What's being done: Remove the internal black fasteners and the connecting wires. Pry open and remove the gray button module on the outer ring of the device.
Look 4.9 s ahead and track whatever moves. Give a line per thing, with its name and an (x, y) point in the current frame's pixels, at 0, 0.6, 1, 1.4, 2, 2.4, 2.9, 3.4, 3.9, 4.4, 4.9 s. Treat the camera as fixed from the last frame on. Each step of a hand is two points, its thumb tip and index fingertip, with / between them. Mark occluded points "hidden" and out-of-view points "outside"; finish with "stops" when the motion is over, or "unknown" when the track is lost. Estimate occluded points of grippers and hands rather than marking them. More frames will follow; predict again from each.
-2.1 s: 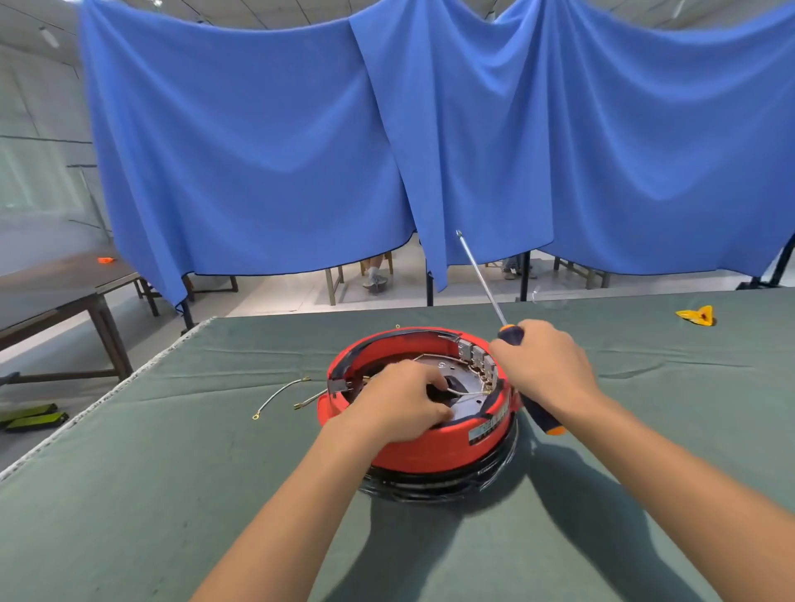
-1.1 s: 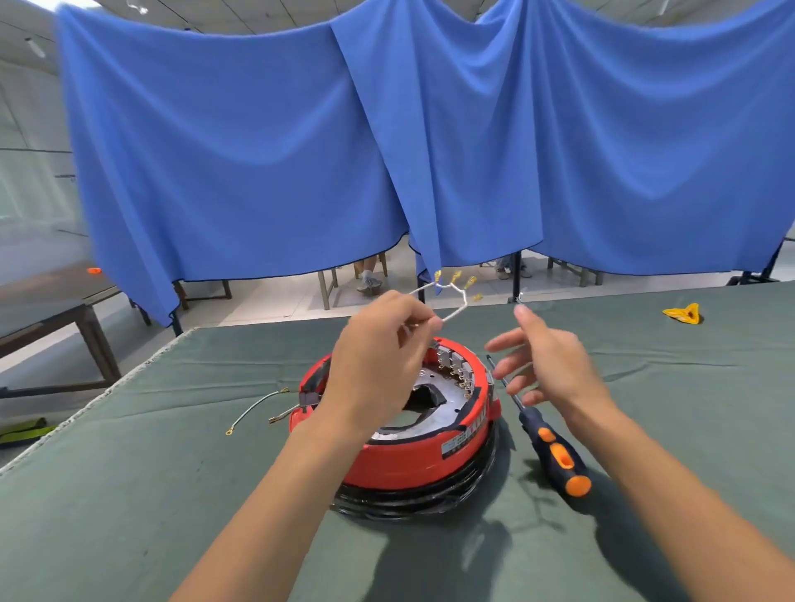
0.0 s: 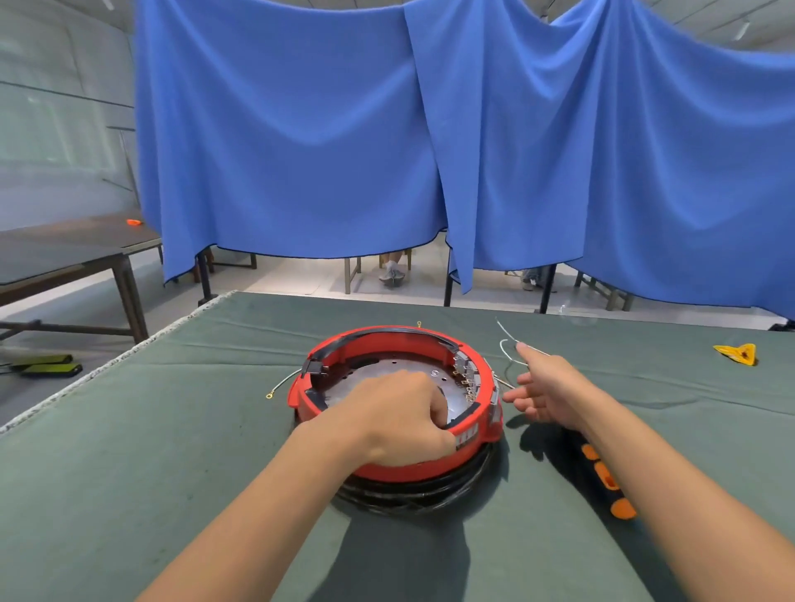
round red and black appliance base: (397, 416) (407, 424) (402, 420) (451, 426) (449, 427) (452, 429) (449, 431) (457, 430) (389, 446) (373, 446) (365, 441)
navy and orange screwdriver: (586, 454) (586, 454) (586, 454) (586, 454) (586, 454) (586, 454) (586, 454) (586, 454) (574, 438) (563, 422) (552, 407)
bundle of white connecting wires: (511, 354) (496, 365) stops
small black plastic fastener: (313, 367) (313, 367) hidden hidden hidden hidden (360, 361) (462, 340) (494, 362) (512, 377) (502, 396)
left hand: (446, 432)/(417, 437) (449, 364)/(442, 384) (334, 373)/(309, 378) (354, 363)/(344, 400) (380, 358)/(360, 397) (375, 361)/(353, 399) (378, 357)/(363, 392) (393, 374)/(384, 326) (332, 359)/(350, 355) (495, 419)/(464, 416) (491, 412)/(460, 399)
right hand: (516, 344)/(513, 378) (486, 368)/(483, 374) (407, 387)/(416, 364) (369, 344)/(374, 368) (341, 385)/(361, 407) (346, 380)/(361, 402) (369, 339)/(373, 367) (443, 349)/(472, 364) (472, 347)/(495, 389) (495, 370)/(512, 382) (544, 415)/(569, 400)

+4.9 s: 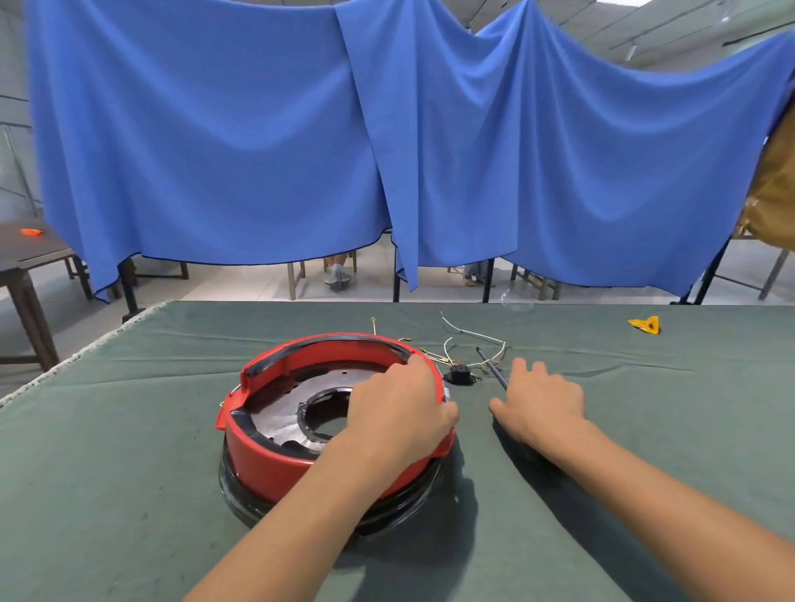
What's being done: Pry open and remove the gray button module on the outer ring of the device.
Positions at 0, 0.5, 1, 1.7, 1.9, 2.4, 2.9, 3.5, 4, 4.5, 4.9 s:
round red and black appliance base: (333, 432) (332, 408) (339, 400) (335, 390) (338, 385) (337, 378) (334, 376) (332, 376) stops
navy and orange screwdriver: (503, 382) (518, 372) (458, 345) (472, 259) (480, 231) (470, 226) (471, 232) (381, 219) (416, 213) (419, 205) (385, 234)
left hand: (451, 390)/(422, 381) (404, 411)/(403, 392) (406, 405)/(391, 398) (343, 400)/(353, 396) (374, 398)/(364, 393) (377, 387)/(365, 377) (389, 386)/(363, 379) (374, 392)/(362, 378) (356, 351)/(352, 367) (353, 359)/(346, 386) (353, 359)/(347, 387)
right hand: (497, 391)/(517, 375) (517, 367)/(500, 355) (443, 358)/(451, 337) (447, 259)/(489, 268) (451, 230)/(492, 252) (444, 221)/(479, 248) (449, 228)/(478, 254) (372, 202)/(392, 216) (414, 209)/(438, 231) (408, 201)/(433, 223) (382, 218)/(396, 236)

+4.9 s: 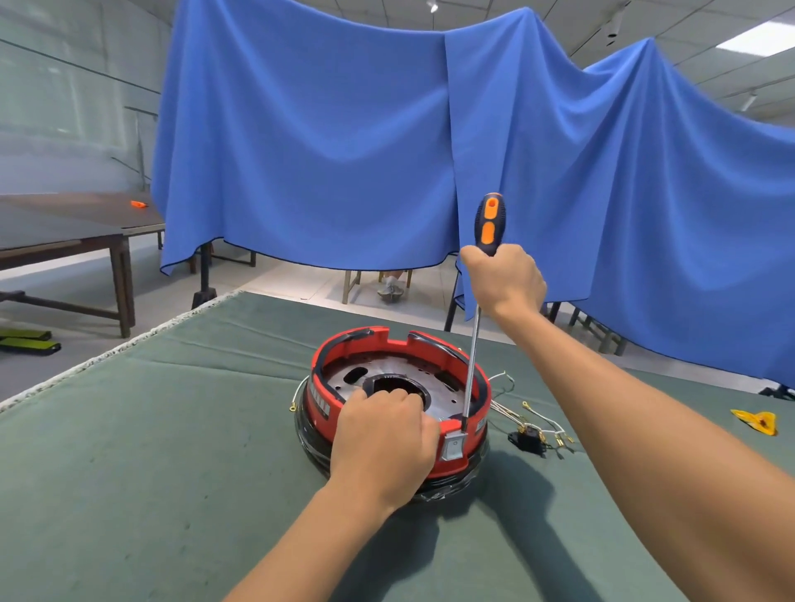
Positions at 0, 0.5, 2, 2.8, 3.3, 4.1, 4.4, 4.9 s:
navy and orange screwdriver: (484, 273) (554, 265) (453, 263) (412, 280) (547, 257) (614, 395) (612, 381) (578, 398)
gray button module: (452, 446) (452, 446) (452, 446) (452, 446) (466, 464) (496, 419) (506, 405) (530, 401)
left hand: (422, 402)/(409, 430) (421, 404)/(406, 428) (397, 406)/(405, 409) (392, 408)/(401, 415) (414, 411)/(415, 417) (489, 509)/(482, 496) (527, 405)/(522, 391) (513, 385)/(514, 387)
right hand: (474, 251)/(487, 273) (534, 245)/(554, 276) (435, 238)/(460, 258) (394, 262)/(426, 274) (529, 234)/(550, 263) (596, 360)/(594, 374) (571, 367)/(586, 345) (535, 402)/(550, 388)

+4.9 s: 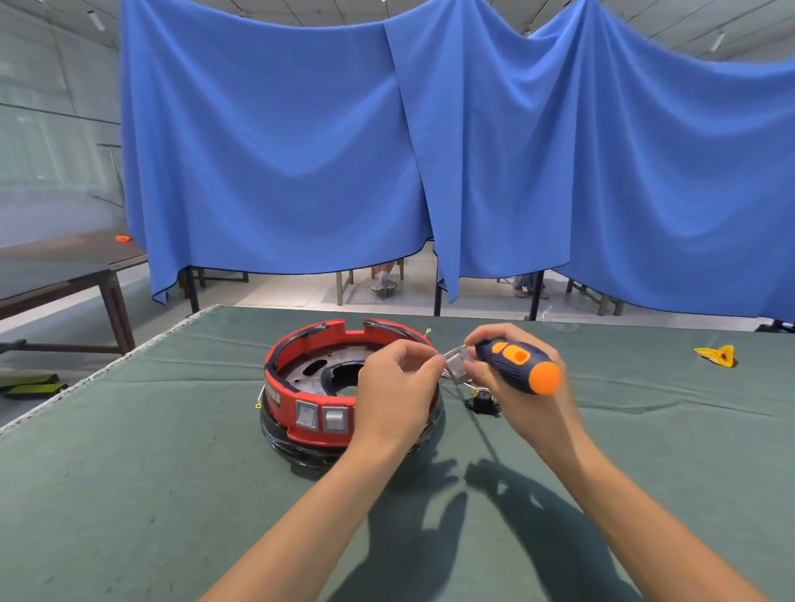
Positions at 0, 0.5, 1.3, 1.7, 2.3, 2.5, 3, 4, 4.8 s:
round red and black appliance base: (348, 392) (347, 390) (398, 398) (395, 395) (391, 395) (391, 396) (390, 395) (386, 393) (380, 396)
navy and orange screwdriver: (497, 354) (546, 400) (558, 369) (517, 323) (501, 285) (501, 287) (477, 256) (447, 256) (421, 242)
gray button module: (455, 364) (527, 403) (535, 410) stops
left hand: (440, 352)/(441, 353) (401, 376)/(393, 373) (418, 402)/(428, 369) (397, 414)/(394, 397) (399, 407)/(401, 387) (400, 406)/(400, 386) (401, 405)/(400, 385) (407, 417)/(400, 395) (407, 425)/(400, 384)
right hand: (462, 364)/(469, 348) (541, 416)/(527, 394) (527, 356)/(535, 366) (493, 315)/(499, 324) (470, 272)/(491, 290) (472, 274)/(500, 293) (447, 244)/(485, 264) (423, 241)/(462, 258) (410, 216)/(424, 235)

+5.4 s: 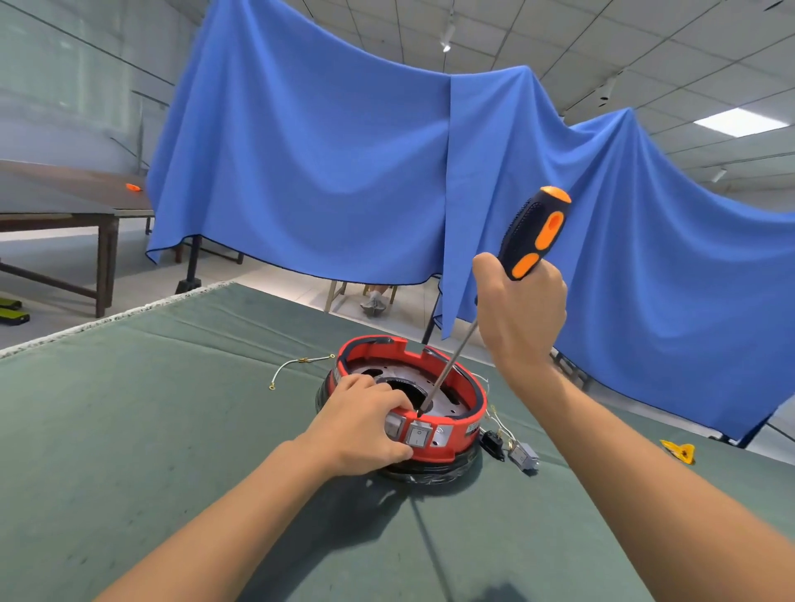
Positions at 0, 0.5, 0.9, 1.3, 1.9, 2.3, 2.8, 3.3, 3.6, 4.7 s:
navy and orange screwdriver: (503, 285) (505, 293) (482, 281) (445, 274) (480, 275) (596, 383) (594, 442) (574, 461) (545, 448) (574, 472)
left hand: (417, 441)/(417, 401) (417, 444)/(415, 404) (416, 444)/(412, 404) (417, 445)/(416, 400) (417, 436)/(412, 405) (418, 413)/(415, 413) (414, 408)/(414, 412) (413, 405)/(415, 419) (410, 407)/(410, 422) (412, 406)/(415, 411)
right hand: (485, 268)/(506, 290) (492, 274)/(513, 294) (471, 261)/(492, 282) (437, 253)/(449, 270) (469, 253)/(485, 281) (608, 353)/(600, 373) (615, 423)/(603, 435) (600, 448)/(577, 455) (565, 436)/(547, 442) (604, 460)/(580, 468)

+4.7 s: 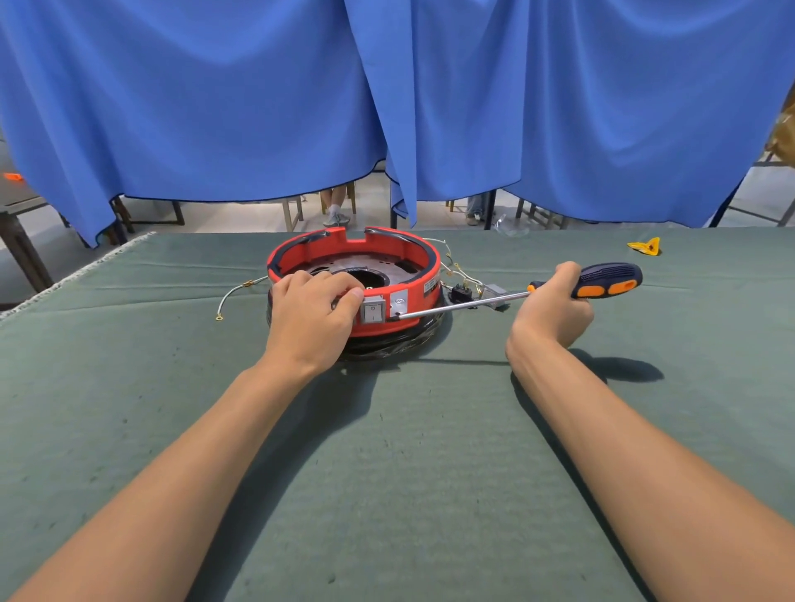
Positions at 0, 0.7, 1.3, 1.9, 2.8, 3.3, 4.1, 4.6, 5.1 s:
round red and black appliance base: (355, 292) (353, 292) (345, 289) (348, 291) (348, 288) (342, 282) stops
navy and orange screwdriver: (537, 292) (535, 299) (482, 280) (501, 277) (484, 286) (509, 269) (517, 259) (514, 218) (485, 275)
gray button module: (373, 310) (373, 310) (373, 310) (373, 310) (373, 310) (373, 300) (379, 298) (394, 222) (421, 242)
left hand: (354, 282)/(366, 288) (354, 281)/(364, 293) (354, 284)/(365, 299) (353, 277)/(368, 289) (353, 279)/(366, 296) (349, 279)/(374, 267) (392, 310)/(380, 277) (417, 229)/(408, 212) (428, 260)/(411, 230)
right hand: (563, 270)/(541, 285) (562, 278)/(539, 293) (496, 256)/(483, 273) (513, 253)/(502, 268) (498, 263)/(485, 281) (522, 245)/(507, 263) (525, 231)/(512, 251) (502, 178)/(492, 204) (417, 229)/(427, 250)

